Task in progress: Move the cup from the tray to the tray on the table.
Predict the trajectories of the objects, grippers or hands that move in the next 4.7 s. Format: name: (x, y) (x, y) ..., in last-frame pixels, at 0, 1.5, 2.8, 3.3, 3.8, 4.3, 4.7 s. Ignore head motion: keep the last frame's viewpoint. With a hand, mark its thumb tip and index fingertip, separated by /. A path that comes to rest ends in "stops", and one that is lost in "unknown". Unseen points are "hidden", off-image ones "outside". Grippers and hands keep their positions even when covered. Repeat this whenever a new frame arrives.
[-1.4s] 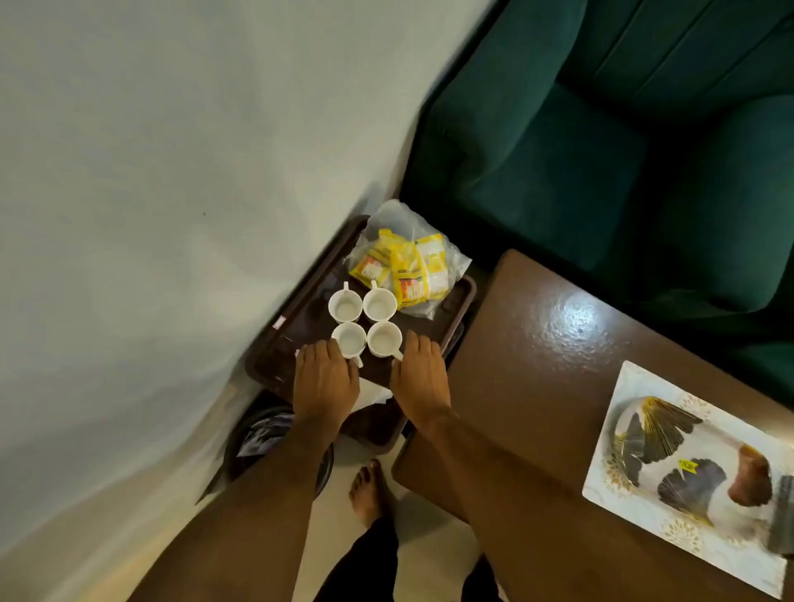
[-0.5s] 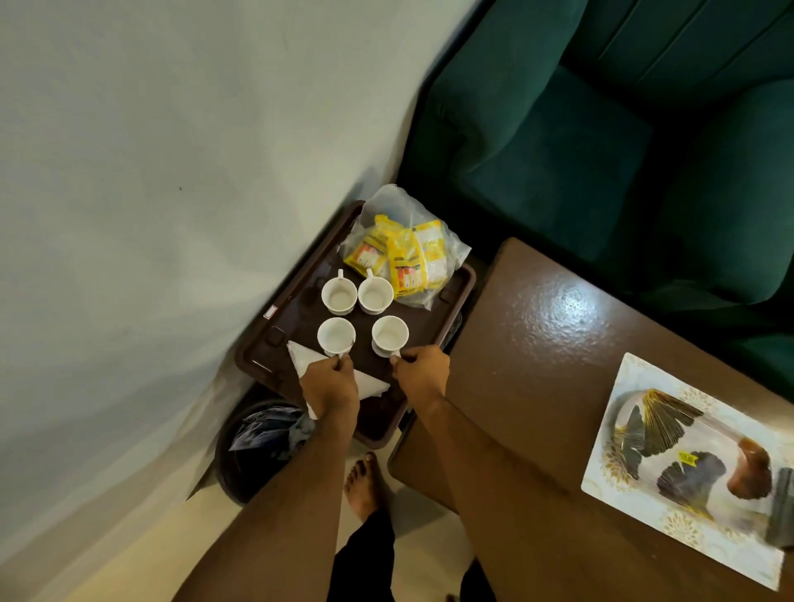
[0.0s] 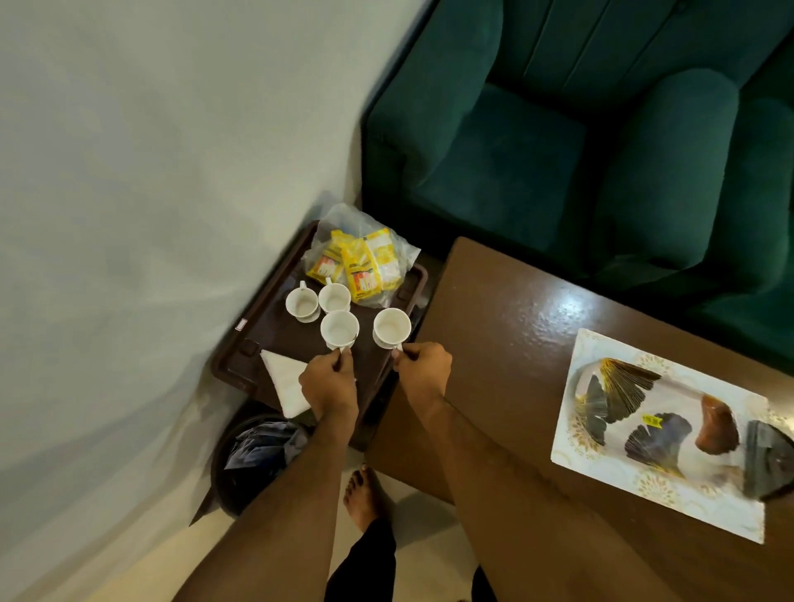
white cup: (340, 329) (632, 428) stops
white cup: (392, 328) (687, 449) (683, 441) stops
white cup: (303, 303) (303, 303) (303, 303) (303, 303) (303, 303) (298, 306) (300, 319)
left hand: (342, 351)/(347, 371) (642, 450)/(638, 463) (611, 447)/(601, 437) (482, 398)/(464, 366) (328, 322)/(312, 300) (307, 315)/(284, 290) (296, 328)/(290, 305)
right hand: (394, 353)/(395, 351) (679, 471)/(674, 478) (660, 469)/(674, 464) (494, 403)/(512, 373) (340, 324)/(356, 296) (316, 313)/(330, 284) (328, 329)/(336, 294)

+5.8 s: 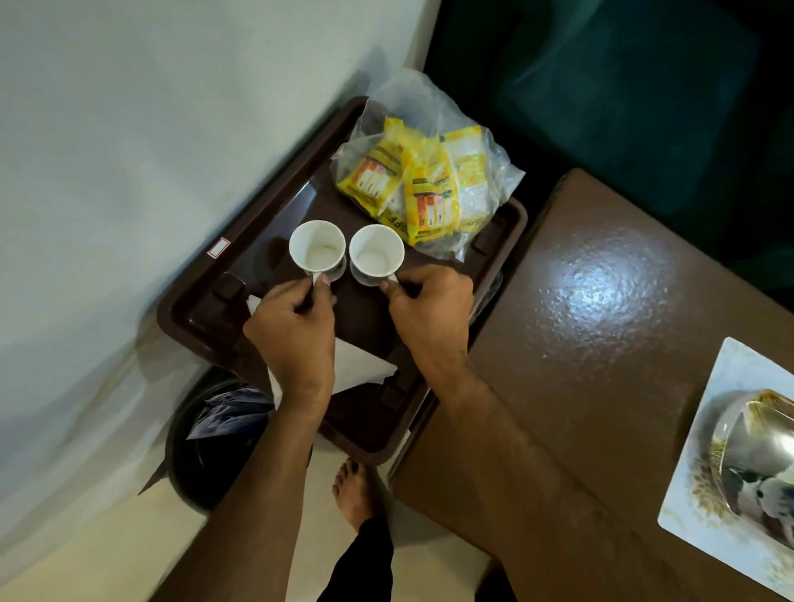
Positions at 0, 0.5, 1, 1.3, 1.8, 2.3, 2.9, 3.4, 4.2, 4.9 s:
white cup: (772, 499) (772, 499) (772, 499) (772, 499) (772, 499) (772, 499) (772, 499) (772, 499) (772, 499) outside
white cup: (318, 249) (433, 235) (713, 331) outside outside outside (789, 448) outside outside (789, 439)
white cup: (376, 253) (500, 239) (791, 352) outside outside outside outside outside outside outside
left hand: (316, 275)/(328, 283) (440, 271)/(440, 275) (734, 376)/(723, 377) outside outside outside outside outside outside outside
right hand: (387, 277)/(390, 282) (500, 278)/(500, 280) (775, 384)/(770, 382) outside outside outside outside outside outside outside

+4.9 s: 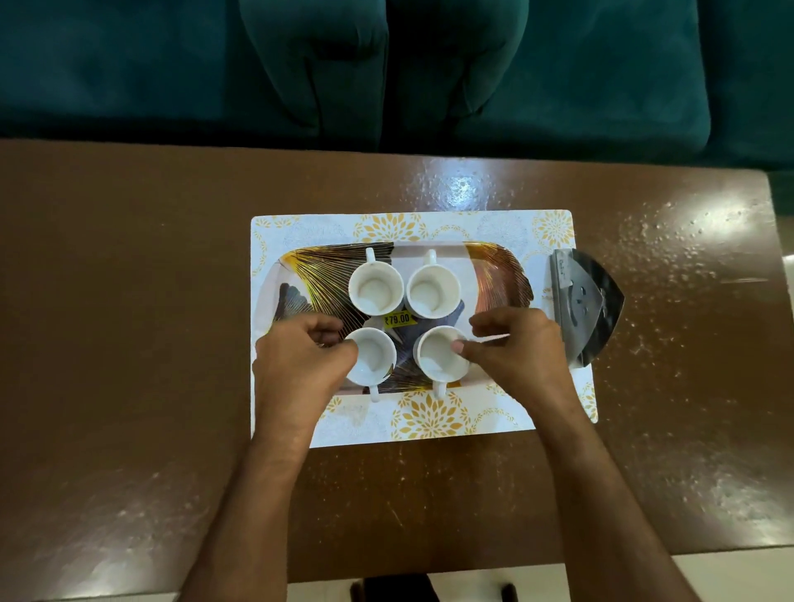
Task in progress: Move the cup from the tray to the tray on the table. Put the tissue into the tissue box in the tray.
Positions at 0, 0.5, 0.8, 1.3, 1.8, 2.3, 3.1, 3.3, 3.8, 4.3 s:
left hand: (352, 340)/(350, 323) (348, 357)/(360, 331) (352, 353)/(360, 328) (358, 351)/(357, 328) (173, 354)/(160, 311) outside outside outside outside outside
right hand: (451, 337)/(470, 320) (460, 343)/(454, 330) (456, 340)/(454, 327) (453, 342)/(458, 327) (250, 327)/(279, 282) outside outside outside outside outside

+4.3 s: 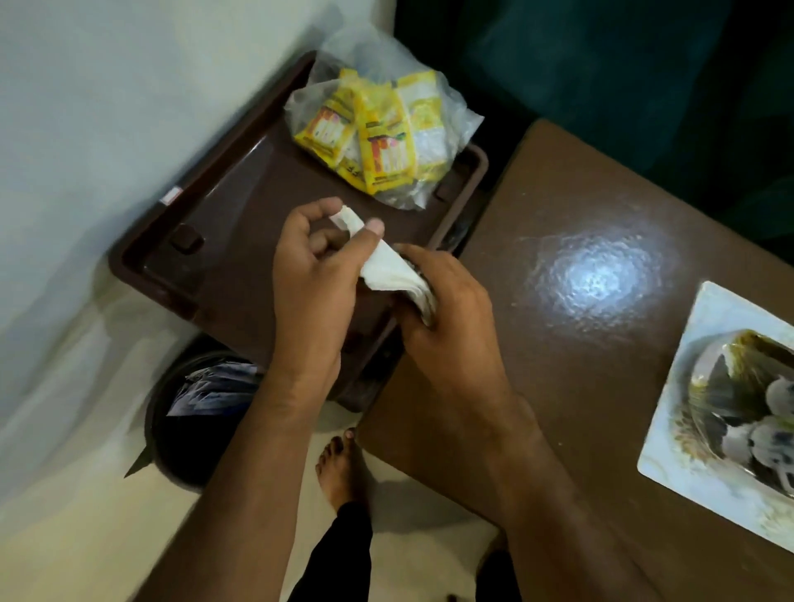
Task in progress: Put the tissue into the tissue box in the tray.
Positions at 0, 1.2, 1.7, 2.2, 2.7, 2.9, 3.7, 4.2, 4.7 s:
folded white tissue: (387, 266) outside outside outside outside outside outside outside outside
left hand: (369, 226)/(348, 208) outside outside outside outside outside outside outside outside
right hand: (390, 298)/(402, 244) outside outside outside outside outside outside outside outside

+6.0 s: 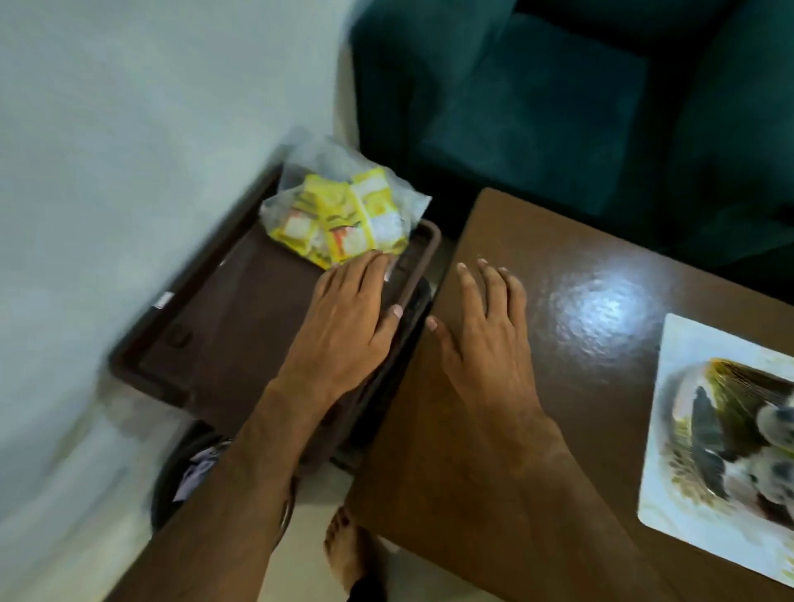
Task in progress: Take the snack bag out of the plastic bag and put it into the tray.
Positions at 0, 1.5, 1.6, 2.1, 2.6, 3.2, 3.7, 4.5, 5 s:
clear zip plastic bag: (341, 202) (278, 248) (280, 253) (292, 243) (275, 256) (311, 260) (325, 259) (273, 251) (194, 206)
yellow snack packet: (360, 217) (297, 268) (296, 272) (303, 267) (280, 232) (301, 287) (316, 290) (273, 267) (246, 246)
yellow snack packet: (298, 225) (236, 237) (237, 240) (254, 230) (224, 273) (271, 237) (257, 226) (234, 208) (223, 208)
left hand: (395, 304)/(383, 257) (256, 270)/(249, 254) (253, 274)/(250, 257) (267, 243)/(254, 224) (315, 235)/(320, 245) (242, 233)/(252, 231) (302, 202)/(313, 231) (222, 237)/(220, 243) (229, 193)/(183, 160)
right hand: (435, 312)/(467, 268) (329, 220)/(346, 235) (330, 221)/(334, 239) (332, 238)/(341, 234) (322, 264)/(336, 250) (438, 256)/(430, 235) (337, 223)/(324, 240) (326, 253)/(329, 254) (309, 233)/(345, 158)

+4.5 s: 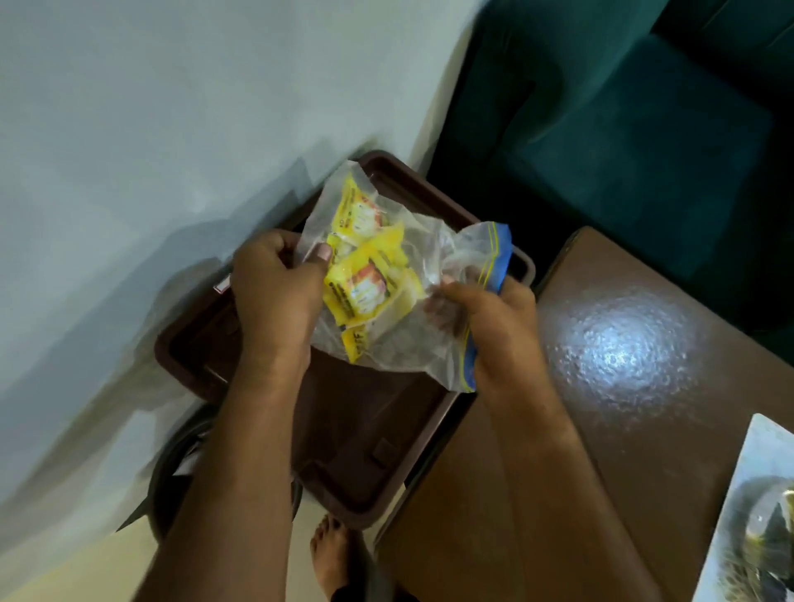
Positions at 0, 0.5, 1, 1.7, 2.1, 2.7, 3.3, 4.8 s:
clear zip plastic bag: (397, 279) (379, 250) (394, 240) (384, 234) (388, 299) (379, 330) (250, 344) (226, 486)
yellow snack packet: (371, 283) (385, 286) (401, 298) (417, 345) stops
yellow snack packet: (357, 217) (373, 238) (394, 266) (361, 309) (382, 347) (380, 278) stops
left hand: (331, 244)/(324, 248) (385, 215)/(360, 174) (401, 196)/(246, 48) (315, 217)/(321, 208) (268, 236)/(241, 240) (348, 333)/(303, 344) (258, 326)/(283, 316) (208, 481)/(219, 478)
right hand: (440, 285)/(440, 285) (440, 266)/(507, 193) (443, 187)/(458, 157) (444, 239)/(469, 176) (485, 244)/(524, 225) (440, 328)/(467, 324) (254, 432)/(235, 388) (227, 495)/(250, 464)

